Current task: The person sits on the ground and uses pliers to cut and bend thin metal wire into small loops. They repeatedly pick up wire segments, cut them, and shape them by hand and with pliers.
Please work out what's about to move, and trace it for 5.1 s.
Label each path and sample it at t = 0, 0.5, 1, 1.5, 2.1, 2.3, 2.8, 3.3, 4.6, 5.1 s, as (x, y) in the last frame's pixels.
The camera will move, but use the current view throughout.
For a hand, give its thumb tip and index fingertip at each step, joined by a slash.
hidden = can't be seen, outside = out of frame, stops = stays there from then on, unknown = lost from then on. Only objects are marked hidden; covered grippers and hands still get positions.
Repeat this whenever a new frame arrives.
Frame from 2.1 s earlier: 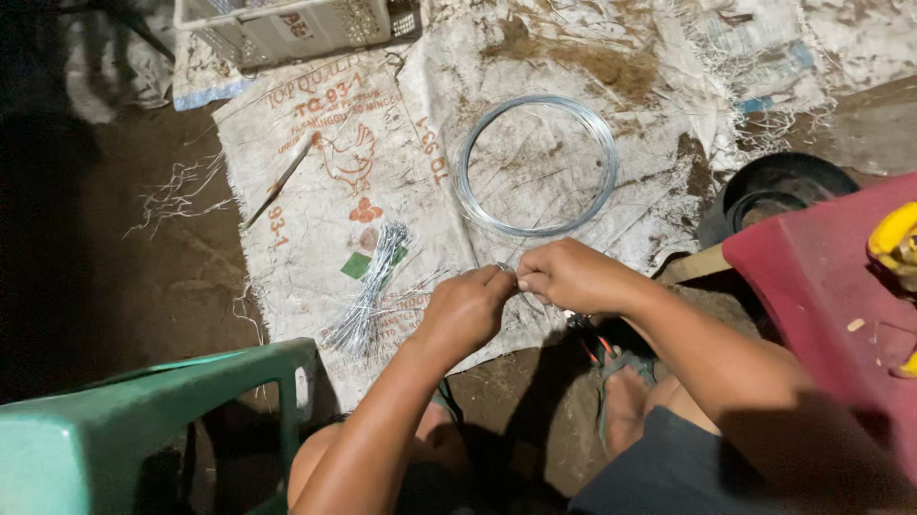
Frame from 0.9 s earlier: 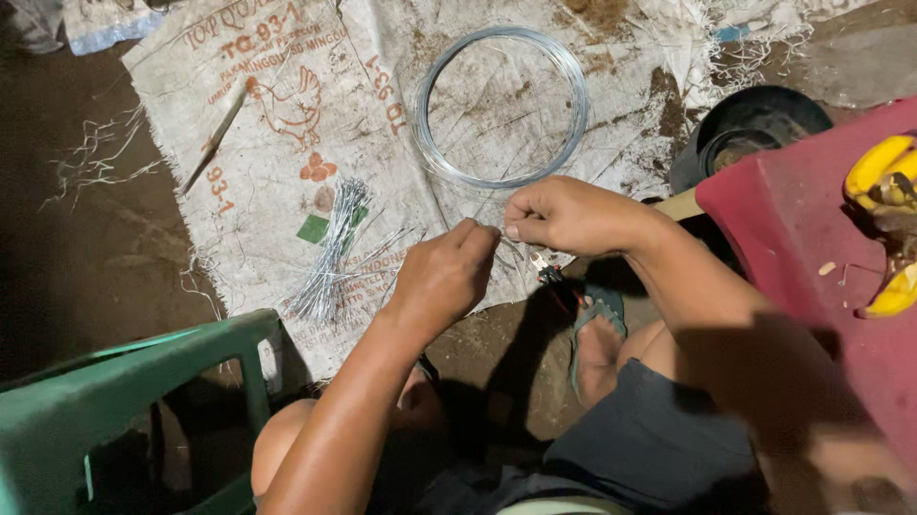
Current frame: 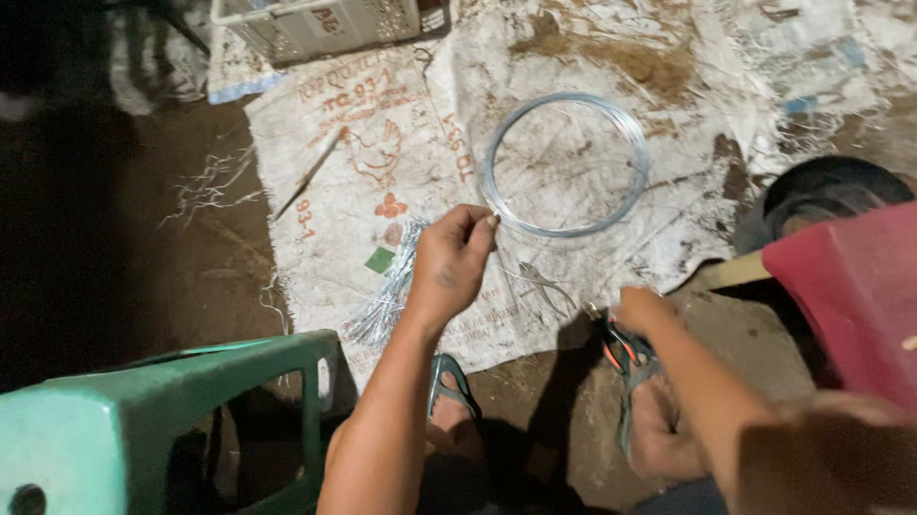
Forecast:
black and orange cutting pliers: (613, 339) (593, 323) (713, 203) (567, 268) (579, 233) (577, 232) (568, 237) (567, 236) (608, 333) (620, 366)
thin silver wire segment: (494, 219) (482, 220) (467, 214) (476, 226) (475, 225) (476, 223) (476, 227) (475, 227) (465, 216) (534, 234)
left hand: (491, 219)/(494, 222) (473, 215)/(483, 223) (462, 212)/(467, 218) (469, 225)/(472, 229) (470, 223)/(473, 228) (471, 223)/(473, 230) (471, 227)/(474, 234) (471, 227)/(472, 235) (454, 216)/(464, 216) (526, 234)/(533, 238)
right hand: (613, 315)/(624, 302) (601, 345)/(611, 330) (683, 191)/(693, 185) (555, 282)/(540, 260) (558, 272)/(550, 253) (559, 273)/(551, 256) (558, 273)/(552, 258) (560, 273)/(549, 245) (598, 340)/(621, 334) (585, 193)/(568, 184)

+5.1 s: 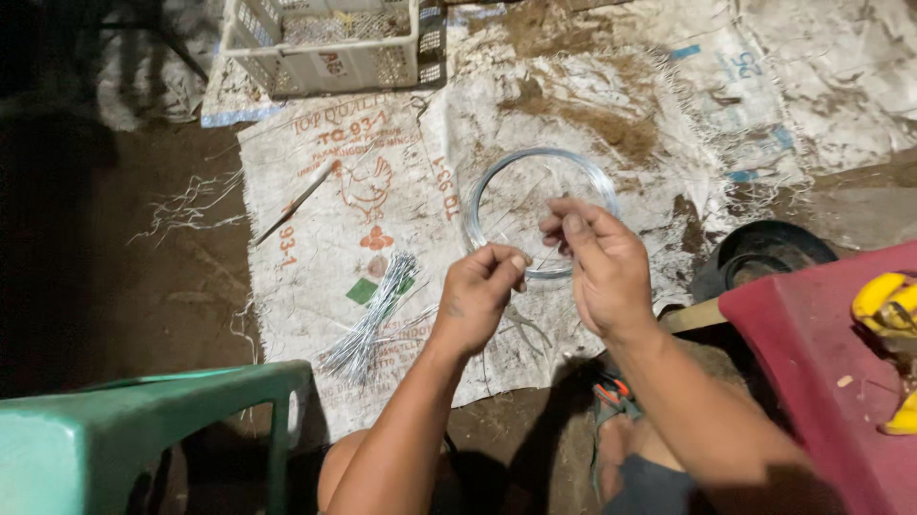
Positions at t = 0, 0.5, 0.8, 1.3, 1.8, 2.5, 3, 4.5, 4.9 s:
thin silver wire segment: (527, 262) (537, 265) (530, 263) (526, 265) (532, 286) (545, 308) (563, 315) (538, 276) (528, 273)
left hand: (520, 261)/(526, 265) (529, 268)/(533, 268) (519, 260)/(523, 260) (512, 266)/(515, 265) (519, 289)/(525, 293) (538, 314)/(536, 322) (555, 325)/(558, 330) (533, 284)/(532, 276) (524, 281)/(526, 290)
right hand: (575, 226)/(560, 217) (574, 245)/(568, 228) (553, 257)/(547, 244) (543, 268)/(540, 254) (556, 312)/(549, 279) (550, 299)/(549, 301) (537, 262)/(535, 269) (541, 274)/(546, 270) (536, 272)/(528, 267)

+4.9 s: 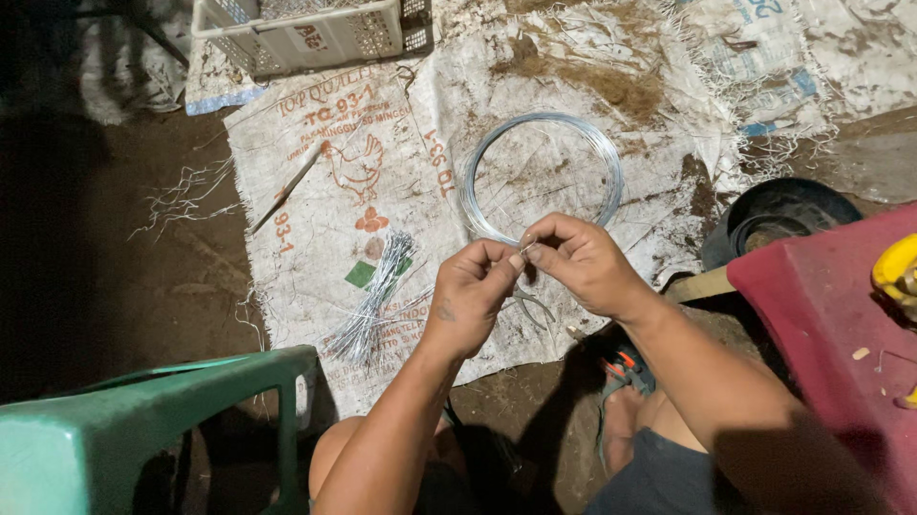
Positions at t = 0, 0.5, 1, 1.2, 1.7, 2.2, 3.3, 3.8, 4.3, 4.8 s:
thin silver wire segment: (521, 253) (507, 253) (530, 277) (527, 278) (501, 268) (528, 282) (517, 273) (495, 263) (506, 268) (519, 279)
left hand: (518, 261)/(520, 271) (502, 257)/(499, 254) (524, 294)/(524, 291) (523, 289)/(523, 287) (496, 261)/(489, 259) (523, 303)/(521, 298) (512, 291)/(506, 288) (487, 264)/(482, 262) (497, 278)/(488, 282) (508, 295)/(510, 292)
right hand: (530, 251)/(522, 246) (519, 265)/(513, 255) (541, 272)/(537, 267) (535, 266)/(529, 272) (513, 267)/(509, 270) (538, 272)/(537, 272) (519, 260)/(517, 268) (507, 269)/(501, 274) (522, 271)/(518, 272) (522, 263)/(519, 272)

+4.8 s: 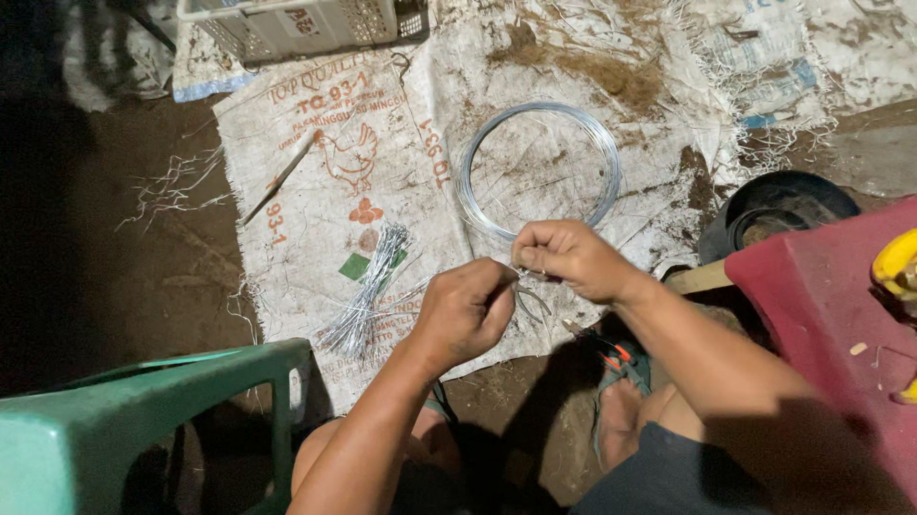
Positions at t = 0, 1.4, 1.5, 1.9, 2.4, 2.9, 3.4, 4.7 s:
thin silver wire segment: (517, 270) (482, 251) (497, 260) (494, 260) (509, 272) (519, 285) (499, 261) (498, 279)
left hand: (507, 287)/(509, 284) (472, 256)/(471, 259) (487, 262)/(487, 269) (487, 254)/(486, 262) (504, 286)/(495, 288) (511, 312)/(505, 310) (498, 272)/(488, 276) (489, 276)/(488, 279)
right hand: (521, 254)/(517, 263) (519, 259)/(511, 252) (519, 257)/(511, 240) (507, 268)/(507, 259) (520, 274)/(518, 271) (529, 279)/(527, 288) (510, 260)/(504, 265) (511, 280)/(509, 269)

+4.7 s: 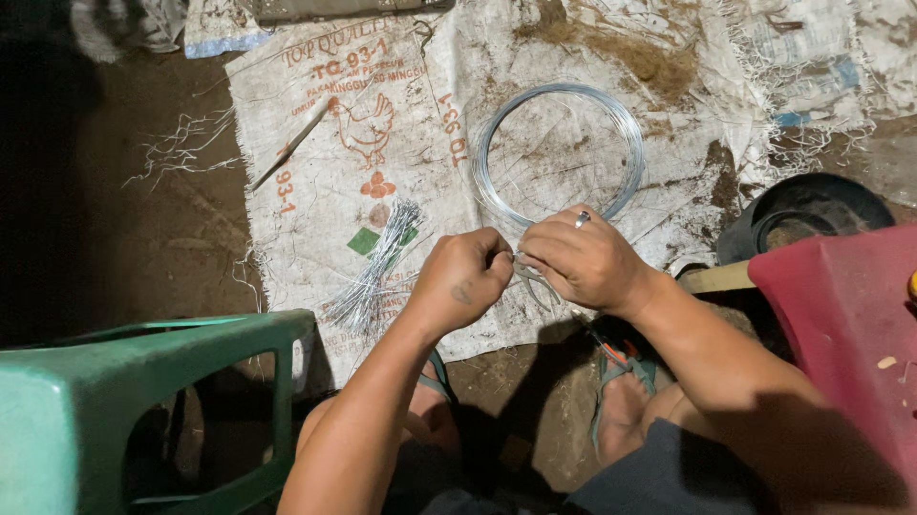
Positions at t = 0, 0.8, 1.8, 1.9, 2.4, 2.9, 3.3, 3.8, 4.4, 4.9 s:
thin silver wire segment: (514, 259) (528, 256) (536, 241) (535, 240) (527, 253) (525, 261) (529, 251) (529, 255) (525, 260) (518, 264)
left hand: (505, 256)/(503, 259) (522, 270)/(518, 268) (518, 258)/(535, 238) (513, 260)/(533, 237) (521, 256)/(519, 251) (528, 256)/(514, 275) (520, 261)/(522, 250) (519, 271)/(525, 257) (527, 265)/(522, 261) (515, 254)/(509, 276)
right hand: (528, 261)/(527, 249) (531, 250)/(531, 262) (543, 240)/(538, 246) (542, 240)/(537, 247) (533, 251)/(532, 257) (531, 257)/(532, 262) (539, 247)/(540, 257) (542, 251)/(542, 259) (534, 256)/(535, 270) (522, 267)/(524, 278)

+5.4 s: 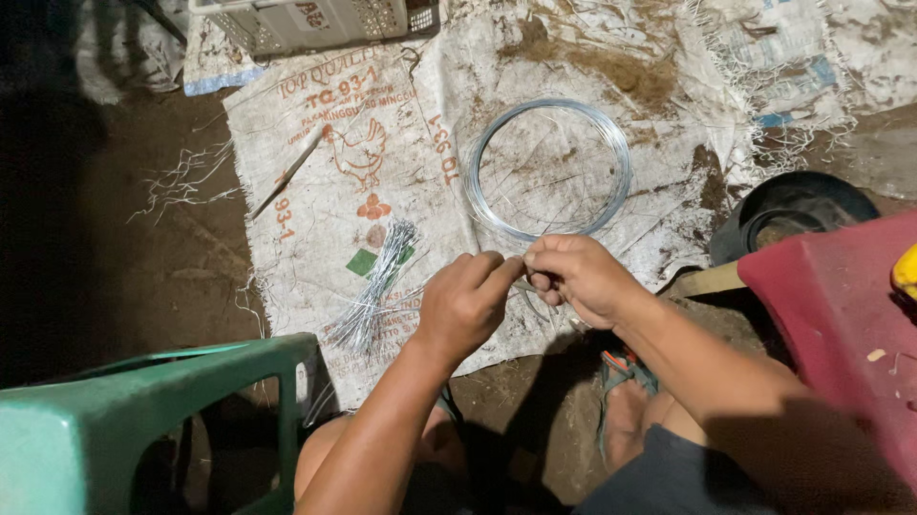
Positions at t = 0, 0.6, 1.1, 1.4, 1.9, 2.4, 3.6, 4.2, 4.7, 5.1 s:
thin silver wire segment: (523, 263) (520, 276) (524, 268) (490, 260) (491, 244) (490, 245) (415, 298) (391, 301) (436, 209) (381, 179)
left hand: (504, 277)/(520, 260) (525, 275)/(516, 284) (518, 267)/(522, 275) (480, 231)/(485, 229) (485, 238)/(487, 244) (483, 245)/(478, 251) (340, 191)/(331, 203) (263, 189)/(276, 191) (431, 210)/(447, 215) (381, 189)/(402, 195)
right hand: (532, 258)/(532, 269) (526, 274)/(529, 277) (536, 251)/(533, 256) (508, 274)/(506, 266) (501, 260)/(497, 248) (497, 257)/(490, 265) (472, 349)/(470, 360) (475, 378)/(475, 388) (488, 298)/(492, 315) (552, 266)/(566, 249)

